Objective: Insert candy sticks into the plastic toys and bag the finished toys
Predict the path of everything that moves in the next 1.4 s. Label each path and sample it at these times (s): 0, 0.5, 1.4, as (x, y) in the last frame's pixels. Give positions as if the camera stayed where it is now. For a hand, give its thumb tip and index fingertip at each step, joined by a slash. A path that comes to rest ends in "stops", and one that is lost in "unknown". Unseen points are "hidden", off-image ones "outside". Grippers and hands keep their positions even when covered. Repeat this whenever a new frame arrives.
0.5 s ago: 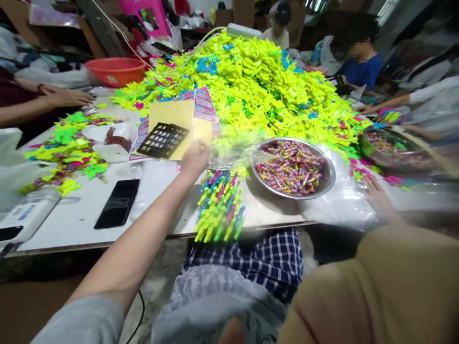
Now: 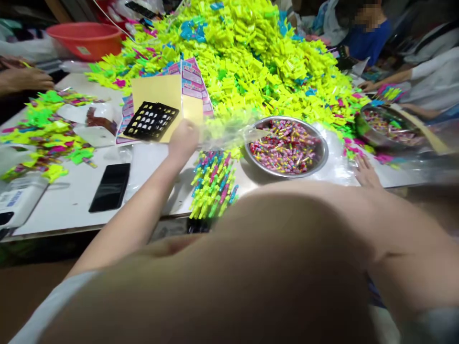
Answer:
clear plastic bag: (229, 133) (211, 125) (210, 135)
left hand: (193, 129)/(194, 130) (192, 122)/(191, 122) (185, 149)/(184, 154)

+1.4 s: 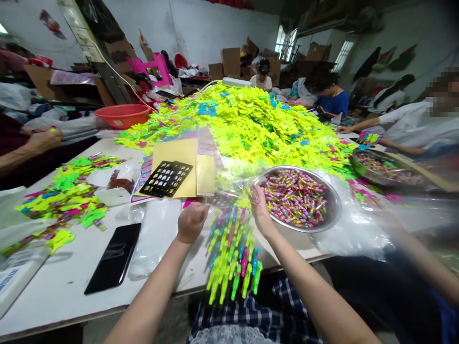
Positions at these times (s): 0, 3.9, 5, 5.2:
black tray of colorful candy toys: (233, 252) outside (303, 340) (296, 338)
clear plastic bag: (229, 191) (277, 337) (298, 339) (291, 339)
left hand: (206, 207)/(204, 211) (257, 328)/(261, 322) (269, 316)/(275, 319) (262, 308)/(255, 294)

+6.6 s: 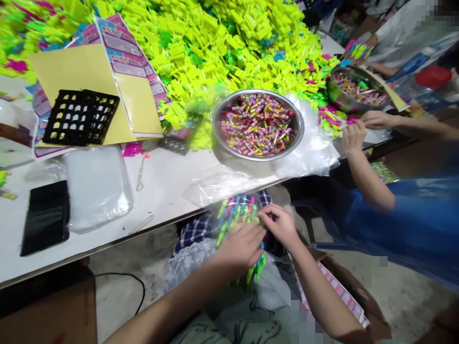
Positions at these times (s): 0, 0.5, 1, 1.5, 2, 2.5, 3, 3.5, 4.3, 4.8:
black tray of colorful candy toys: (241, 229) (240, 240) (237, 243) (238, 245) (239, 242) (238, 242) (238, 242) (238, 243) (242, 249) (240, 245)
clear plastic bag: (240, 227) (238, 240) stops
left hand: (262, 249)/(267, 233) (206, 241)/(208, 236) (215, 237)/(216, 237) (212, 247)/(216, 249) (216, 239)/(217, 237) (218, 234)/(220, 230) (217, 233)/(218, 236) (212, 243)/(216, 245) (215, 257)/(220, 261) (214, 262)/(219, 251)
right hand: (261, 214)/(260, 216) (266, 240)/(261, 238) (265, 237)/(262, 239) (262, 241)/(254, 244) (263, 232)/(252, 230) (251, 223)/(249, 223) (251, 225)/(247, 227) (255, 231)/(248, 228) (269, 233)/(269, 232) (262, 234)/(260, 234)

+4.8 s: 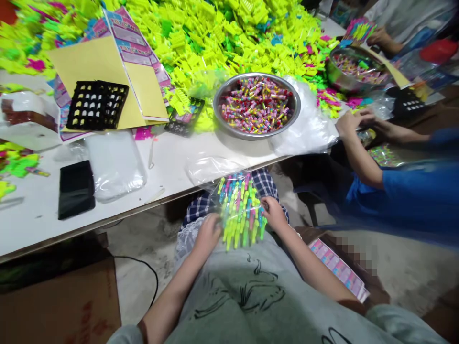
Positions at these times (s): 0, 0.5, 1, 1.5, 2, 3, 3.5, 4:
black tray of colorful candy toys: (241, 211) (242, 213) (244, 226) (214, 182) (172, 157) (171, 153) (171, 153) (164, 157)
clear plastic bag: (240, 211) (241, 212) (243, 224) (218, 185) (178, 161) (179, 166) (170, 173) (163, 170)
left hand: (218, 229)/(223, 220) (217, 226)/(220, 225) (204, 213)/(208, 220) (143, 148)/(159, 171) (154, 196)/(160, 194) (151, 207)/(148, 209) (166, 214)/(156, 215) (179, 200)/(174, 194)
right hand: (262, 206)/(260, 206) (262, 209)/(264, 219) (276, 207)/(278, 222) (278, 156)/(266, 182) (214, 166)/(205, 166) (214, 186)/(212, 188) (213, 158)/(209, 157) (194, 190)/(193, 189)

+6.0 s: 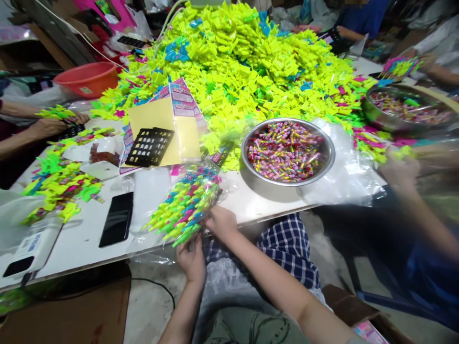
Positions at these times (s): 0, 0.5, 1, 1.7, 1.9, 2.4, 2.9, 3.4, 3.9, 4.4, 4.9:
black tray of colorful candy toys: (186, 205) (184, 205) (182, 204) (181, 207) (178, 210) (175, 209) (173, 211) (178, 209) (178, 211) (180, 219) (179, 217)
clear plastic bag: (182, 211) (181, 210) (179, 209) (179, 214) (179, 217) (174, 218) (179, 217) (176, 217) (178, 219) (185, 232) (174, 209)
left hand: (200, 236)/(196, 236) (200, 238)/(195, 235) (196, 236)/(192, 234) (185, 246)/(183, 242) (173, 262)/(168, 260) (140, 258)/(132, 255) (139, 238)/(133, 236) (129, 238)/(130, 241) (133, 253)/(132, 257) (152, 267)/(152, 276) (101, 173)/(85, 178)
right hand: (206, 219)/(208, 216) (214, 211)/(211, 207) (227, 196)/(225, 191) (219, 203)/(218, 198) (223, 200)/(218, 190) (213, 204)/(201, 190) (212, 223)/(208, 207) (195, 251)/(197, 257) (214, 236)/(216, 246) (228, 235)/(232, 247) (224, 161)/(232, 182)

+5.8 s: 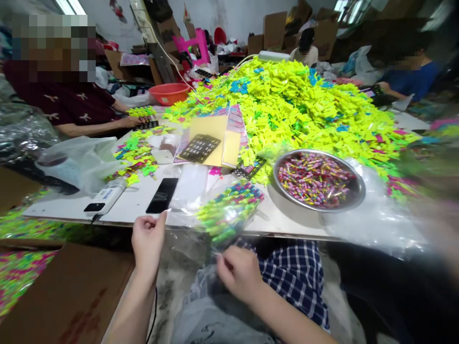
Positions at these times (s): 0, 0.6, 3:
black tray of colorful candy toys: (228, 212) (221, 218) hidden
left hand: (168, 217)/(159, 224) (183, 230)/(187, 233) unknown
right hand: (223, 258)/(227, 272) (222, 295)/(215, 286) (216, 279)/(218, 284)

